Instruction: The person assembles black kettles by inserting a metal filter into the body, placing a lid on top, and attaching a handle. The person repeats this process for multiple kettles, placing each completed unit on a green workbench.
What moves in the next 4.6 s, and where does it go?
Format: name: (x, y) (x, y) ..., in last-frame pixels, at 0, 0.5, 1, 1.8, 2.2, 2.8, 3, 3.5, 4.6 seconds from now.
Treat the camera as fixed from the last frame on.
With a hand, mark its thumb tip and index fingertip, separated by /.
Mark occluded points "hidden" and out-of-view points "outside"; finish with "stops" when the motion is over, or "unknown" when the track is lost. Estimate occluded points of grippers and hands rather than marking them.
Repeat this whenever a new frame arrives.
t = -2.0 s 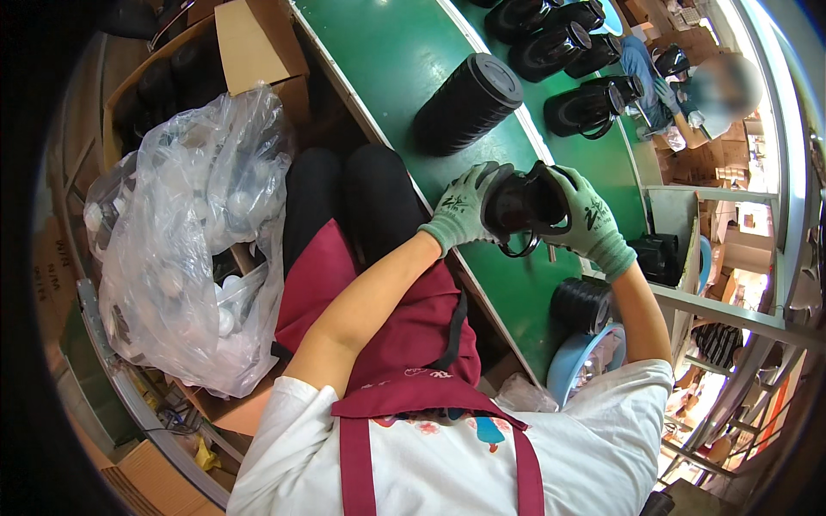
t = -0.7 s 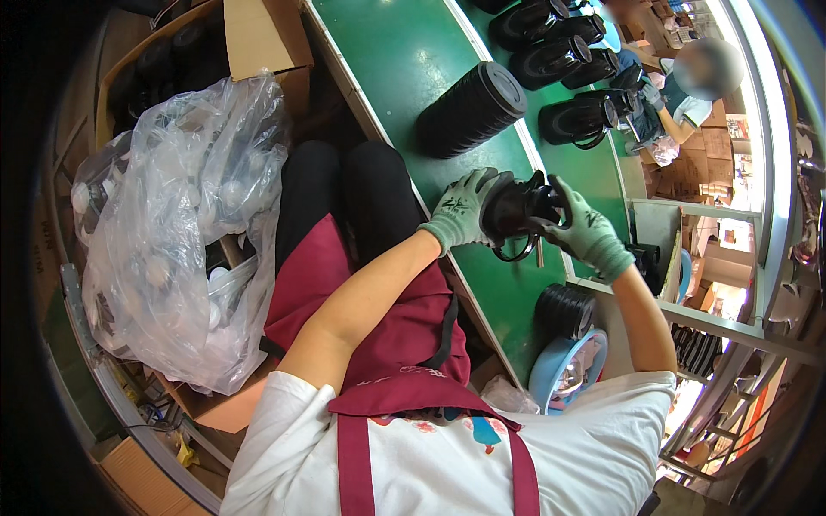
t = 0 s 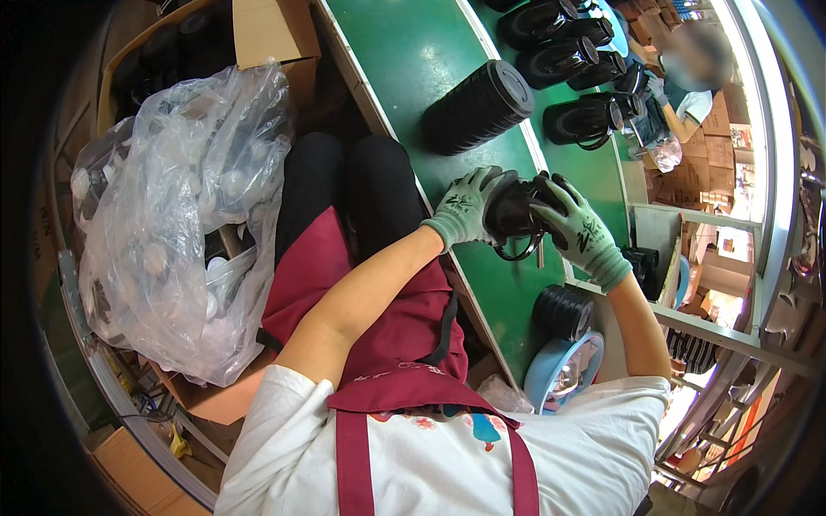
black kettle: (519, 209) (519, 210) (525, 211) (521, 210) (517, 208) (513, 212) (512, 209) (510, 198) (595, 159)
left hand: (498, 241)/(512, 171) (498, 240)/(512, 171) (499, 242)/(513, 171) (498, 244)/(510, 171) (495, 239)/(505, 170) (502, 241)/(521, 169) (511, 239)/(508, 173) (506, 231)/(495, 170) (447, 252)/(447, 198)
right hand: (550, 230)/(529, 203) (552, 229)/(528, 202) (539, 238)/(550, 179) (545, 220)/(564, 182) (531, 216)/(554, 169) (513, 234)/(536, 182) (509, 204)/(539, 194) (510, 209)/(547, 176) (615, 254)/(628, 253)

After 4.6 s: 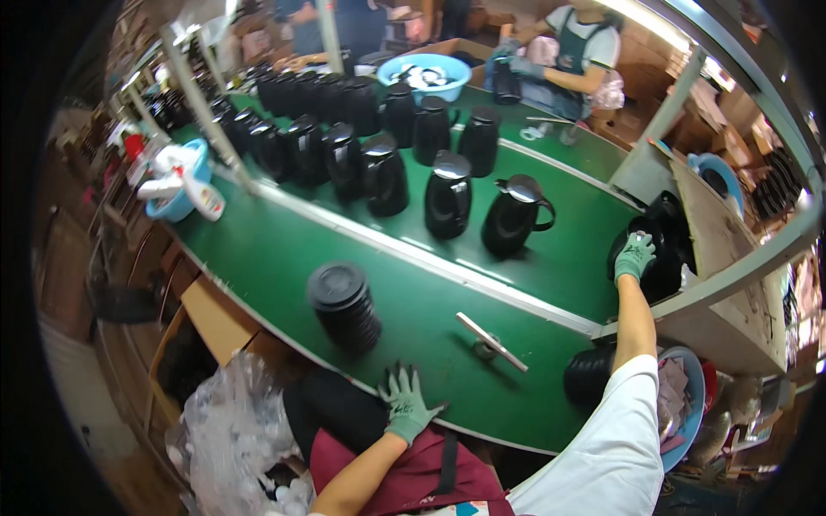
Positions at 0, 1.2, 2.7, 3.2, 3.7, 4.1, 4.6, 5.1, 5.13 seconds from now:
black kettle: (635, 248) (382, 437) (378, 415) (350, 448) (350, 471) (332, 462) (327, 460) (322, 475) (322, 475)
round black base cap: (337, 286) (337, 286) (337, 286) (337, 286) (337, 286) (348, 270) (354, 381) (353, 454) (354, 454)
shiny silver inner liner: hidden hidden outside (278, 498) (336, 491) (345, 446) hidden hidden hidden
large clear plastic bag of parts: (239, 439) (239, 439) (215, 491) (224, 475) stops
left hand: (447, 404)/(414, 365) (323, 470)/(304, 456) (244, 512)/(252, 502) (286, 501)/(257, 477) (339, 485)/(318, 462) (338, 475)/(327, 455) (332, 473)/(323, 452) (323, 480)/(315, 460) (322, 481)/(314, 461)
right hand: (631, 250)/(642, 235) (409, 434)/(403, 407) (414, 421)/(405, 393) (376, 444)/(361, 416) (349, 457)/(356, 436) (319, 273)/(322, 226) (322, 385)/(315, 334) (345, 464)/(329, 407) (346, 462)/(330, 407)

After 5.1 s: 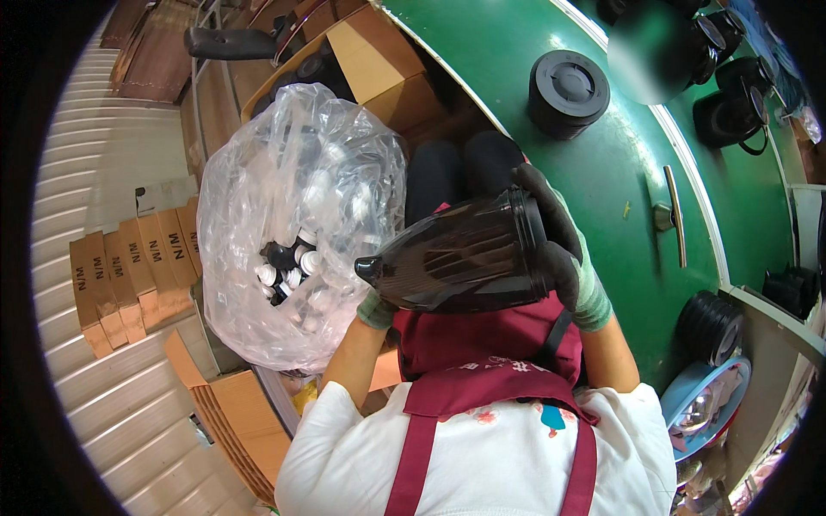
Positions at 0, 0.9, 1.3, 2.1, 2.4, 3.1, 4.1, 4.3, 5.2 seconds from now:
black kettle: (452, 257) (465, 270) (478, 256) (483, 258) (482, 250) (462, 265) (520, 264) (518, 242) (467, 242)
metal T-handle wrench: (672, 217) (672, 217) (672, 217) (672, 217) (672, 217) (672, 217) (672, 217) (672, 217) (561, 173)
round black base cap: (530, 245) (556, 258) (552, 250) (560, 255) (564, 245) (554, 257) hidden hidden (476, 222)
left hand: (430, 265)/(432, 235) (412, 277)/(415, 242) (430, 259)/(428, 230) (429, 250)/(435, 222) (433, 258)/(445, 224) (417, 257)/(422, 230) (493, 298)/(476, 270) (482, 326)/(467, 279) (480, 275)/(422, 211)
right hand: (550, 249)/(528, 171) (546, 234)/(533, 196) (538, 234)/(525, 193) (551, 215)/(542, 178) (553, 219)/(532, 208) (562, 223)/(535, 186) (571, 219)/(516, 223) (573, 214)/(542, 199) (586, 212)/(578, 184)

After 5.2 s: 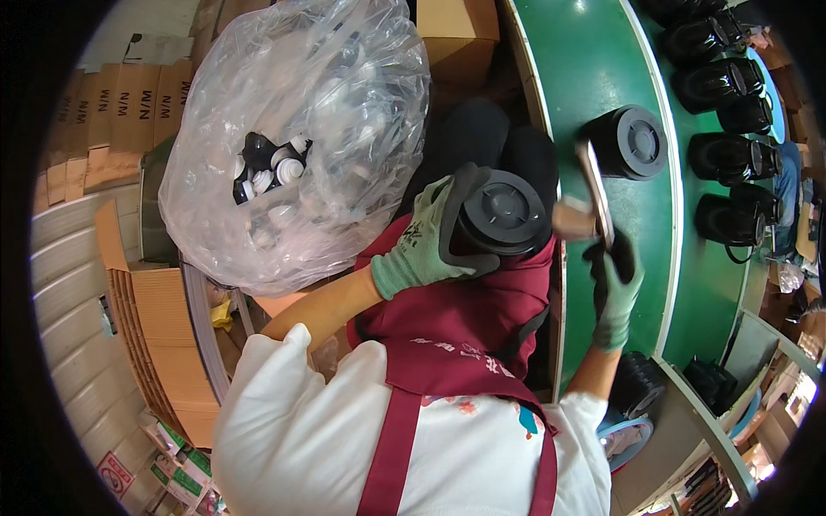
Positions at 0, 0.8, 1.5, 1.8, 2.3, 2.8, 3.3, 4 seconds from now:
black kettle: (488, 226) (500, 229) (482, 234) (483, 234) (462, 238) (457, 245) (472, 237) (491, 243)
metal T-handle wrench: (590, 204) (515, 193) (496, 215) (485, 195) (436, 170) (444, 185) (494, 189) (631, 233)
round black base cap: (502, 210) (497, 222) (481, 217) (484, 214) hidden hidden hidden (513, 235)
left hand: (483, 262)/(459, 175) (481, 190)/(494, 167) (513, 137)/(509, 95) (480, 133)/(468, 96) (452, 191)/(453, 181) (444, 212)/(447, 162) (467, 211)/(498, 176) (480, 286)/(508, 227)
right hand: (598, 249)/(601, 221) (565, 186)/(557, 136) (505, 172)/(501, 145) (487, 133)/(484, 115) (414, 122)/(418, 118) (456, 158)/(472, 154) (508, 195)/(525, 190) (621, 259)/(622, 256)

